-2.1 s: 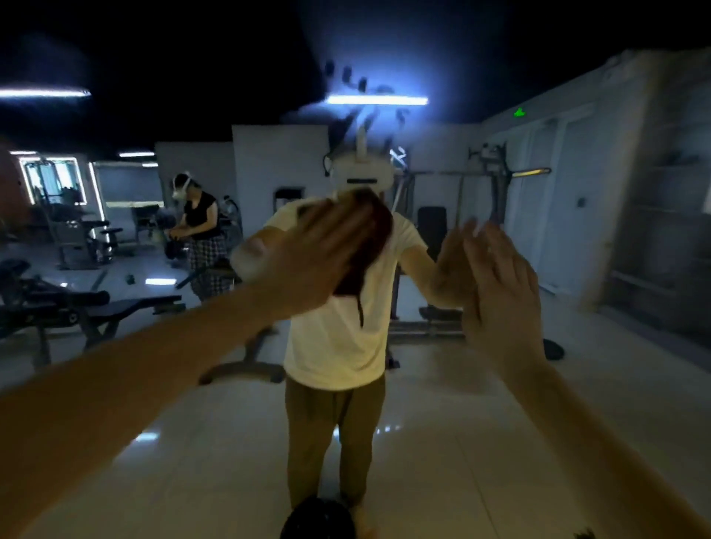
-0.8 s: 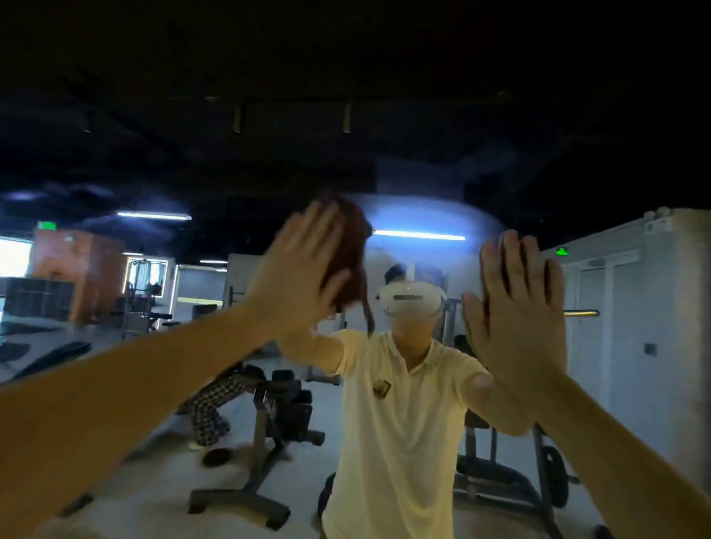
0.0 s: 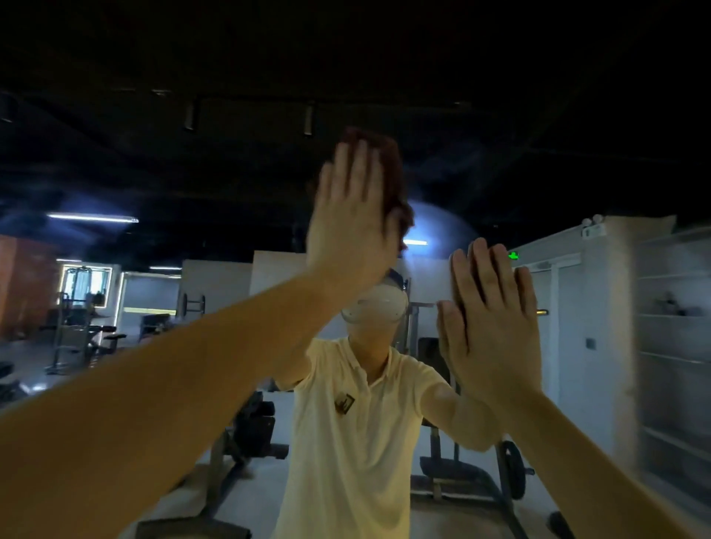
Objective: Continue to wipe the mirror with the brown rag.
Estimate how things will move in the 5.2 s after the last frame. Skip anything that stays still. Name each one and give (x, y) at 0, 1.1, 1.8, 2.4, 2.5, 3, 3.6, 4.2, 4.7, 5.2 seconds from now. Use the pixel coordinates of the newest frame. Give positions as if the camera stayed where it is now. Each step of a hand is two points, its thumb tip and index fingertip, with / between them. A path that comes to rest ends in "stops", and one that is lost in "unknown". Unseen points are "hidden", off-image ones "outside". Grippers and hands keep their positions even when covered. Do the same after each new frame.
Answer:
brown rag: (372, 183) (368, 316) (441, 371) (389, 321) (388, 437) (357, 402) outside outside (455, 445) (486, 530)
left hand: (395, 205)/(374, 155) (365, 351)/(381, 290) (450, 406)/(463, 350) (405, 347)/(400, 291) (401, 489)/(420, 427) (379, 430)/(368, 370) outside outside (458, 478)/(455, 417) outside/(520, 521)
right hand: (453, 297)/(467, 252) (454, 313)/(470, 266) (502, 367)/(486, 322) (460, 415)/(480, 357) (448, 433)/(472, 371) (494, 515)/(499, 443) outside/(567, 536) outside/(610, 514) outside/(606, 513) outside/(612, 474)

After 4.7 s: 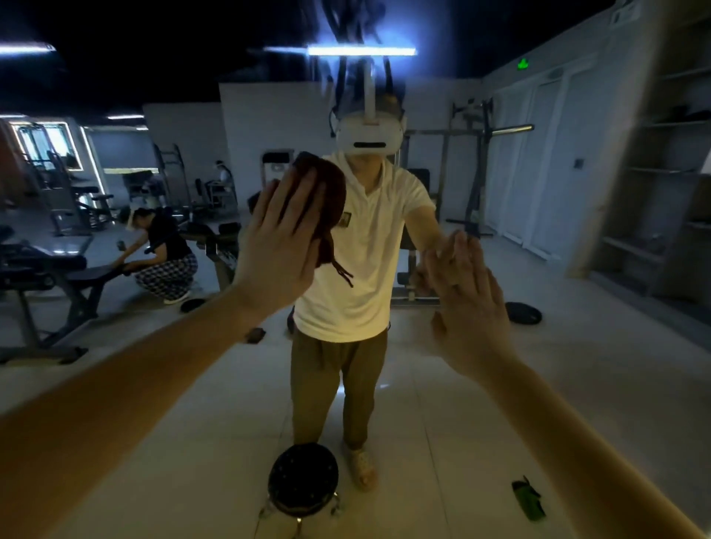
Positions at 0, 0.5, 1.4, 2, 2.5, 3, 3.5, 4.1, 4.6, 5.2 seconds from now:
brown rag: (317, 206) (349, 268) outside outside (432, 93) (473, 131) (532, 98) (529, 94) outside outside
left hand: (320, 231)/(316, 182) (342, 292)/(368, 256) outside outside (398, 132)/(451, 69) (438, 171)/(496, 125) (502, 145)/(562, 66) (506, 141)/(554, 65) (542, 27)/outside outside
right hand: (439, 311)/(436, 244) (443, 278)/(446, 214) (505, 75)/(530, 10) (510, 76)/(524, 20) (525, 84)/(532, 18) (596, 65)/(594, 17) (623, 59)/(620, 11) (612, 73)/(611, 28) (551, 101)/(595, 35) (561, 93)/(595, 38)

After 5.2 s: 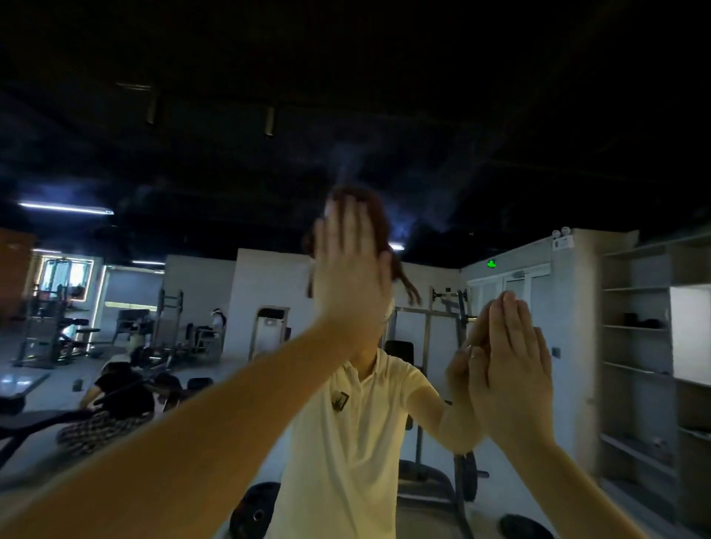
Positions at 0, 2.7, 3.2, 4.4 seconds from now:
brown rag: (358, 233) (513, 478) (555, 537) (571, 350)
left hand: (385, 247)/(359, 205) (501, 499)/(536, 460) outside/(576, 525) (579, 379)/(573, 328)
right hand: (481, 345)/(502, 306) (612, 483)/(587, 428) (648, 446)/(630, 383) (636, 362)/(629, 312)

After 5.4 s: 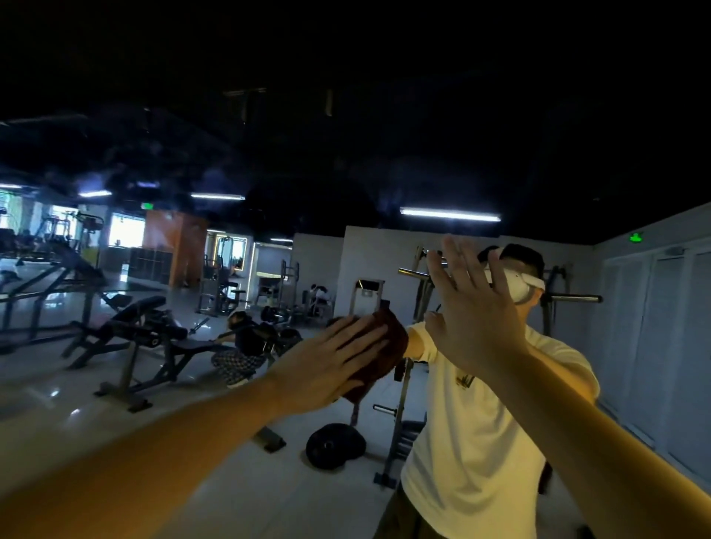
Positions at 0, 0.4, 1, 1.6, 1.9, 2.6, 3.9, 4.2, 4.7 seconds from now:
brown rag: (372, 350) (337, 266) (355, 192) (491, 332) (466, 277) (627, 237) outside outside outside
left hand: (362, 379)/(378, 339) (349, 274)/(327, 243) (367, 204)/(352, 167) (463, 359)/(505, 323) (475, 299)/(463, 253) (623, 265)/(632, 209) outside outside outside
right hand: (430, 307)/(439, 248) (429, 308)/(440, 251) (426, 306)/(438, 249) (537, 328)/(545, 266) (541, 330)/(546, 261) outside/(692, 285) outside outside unknown

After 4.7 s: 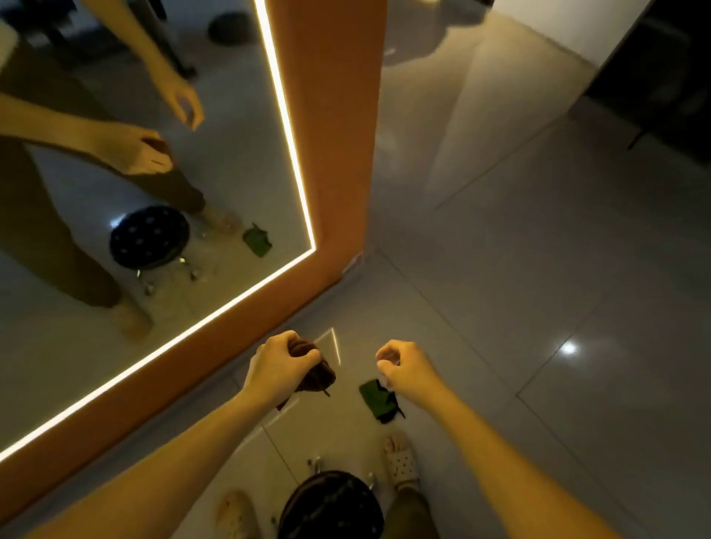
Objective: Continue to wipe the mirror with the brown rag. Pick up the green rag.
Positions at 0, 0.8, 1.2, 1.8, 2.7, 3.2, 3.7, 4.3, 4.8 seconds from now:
brown rag: (311, 370) (339, 406) (341, 410) (352, 407) outside hidden hidden hidden hidden
green rag: (380, 400) (375, 399) (373, 403) (389, 366) hidden hidden hidden hidden hidden
left hand: (322, 350)/(312, 354) (337, 398)/(338, 388) (337, 405)/(340, 397) (377, 374)/(378, 349) outside unknown
right hand: (380, 362)/(376, 362) (377, 398)/(377, 385) (370, 397)/(373, 395) (397, 350)/(386, 349) unknown

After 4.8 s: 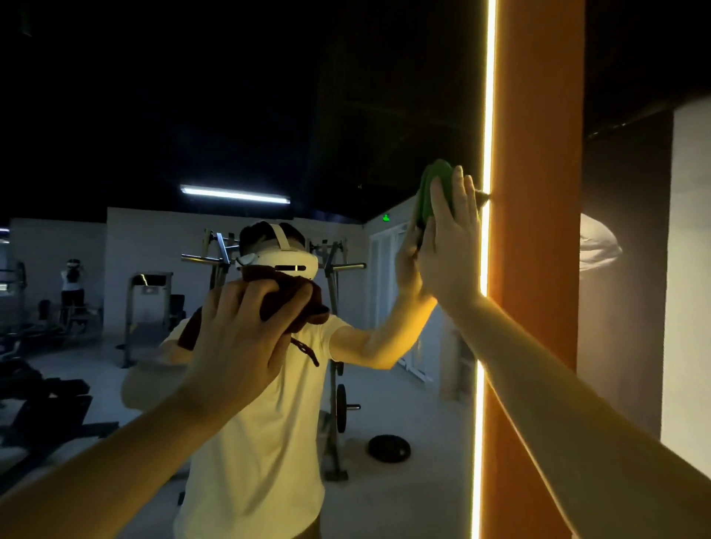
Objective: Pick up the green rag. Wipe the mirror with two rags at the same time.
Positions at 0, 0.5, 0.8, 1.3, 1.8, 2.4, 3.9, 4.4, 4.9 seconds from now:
brown rag: (272, 302) (293, 349) (292, 357) (292, 364) (290, 364) (262, 362) (244, 385) (241, 383) (245, 404)
green rag: (442, 197) (429, 311) (418, 412) (418, 421) (389, 418) (419, 322) (334, 376) (333, 301) (373, 311)
left hand: (285, 323)/(296, 282) (299, 371)/(317, 330) (297, 379)/(316, 336) (301, 385)/(318, 344) (292, 395)/(317, 347) (272, 382)/(282, 332) (247, 409)/(276, 366) (245, 411)/(274, 369) (250, 432)/(279, 386)
right hand: (431, 215)/(443, 180) (399, 321)/(430, 286) (399, 431)/(416, 396) (397, 437)/(408, 404) (363, 453)/(373, 405) (395, 336)/(410, 301) (332, 400)/(306, 373) (325, 332)/(311, 293) (341, 340)/(364, 295)

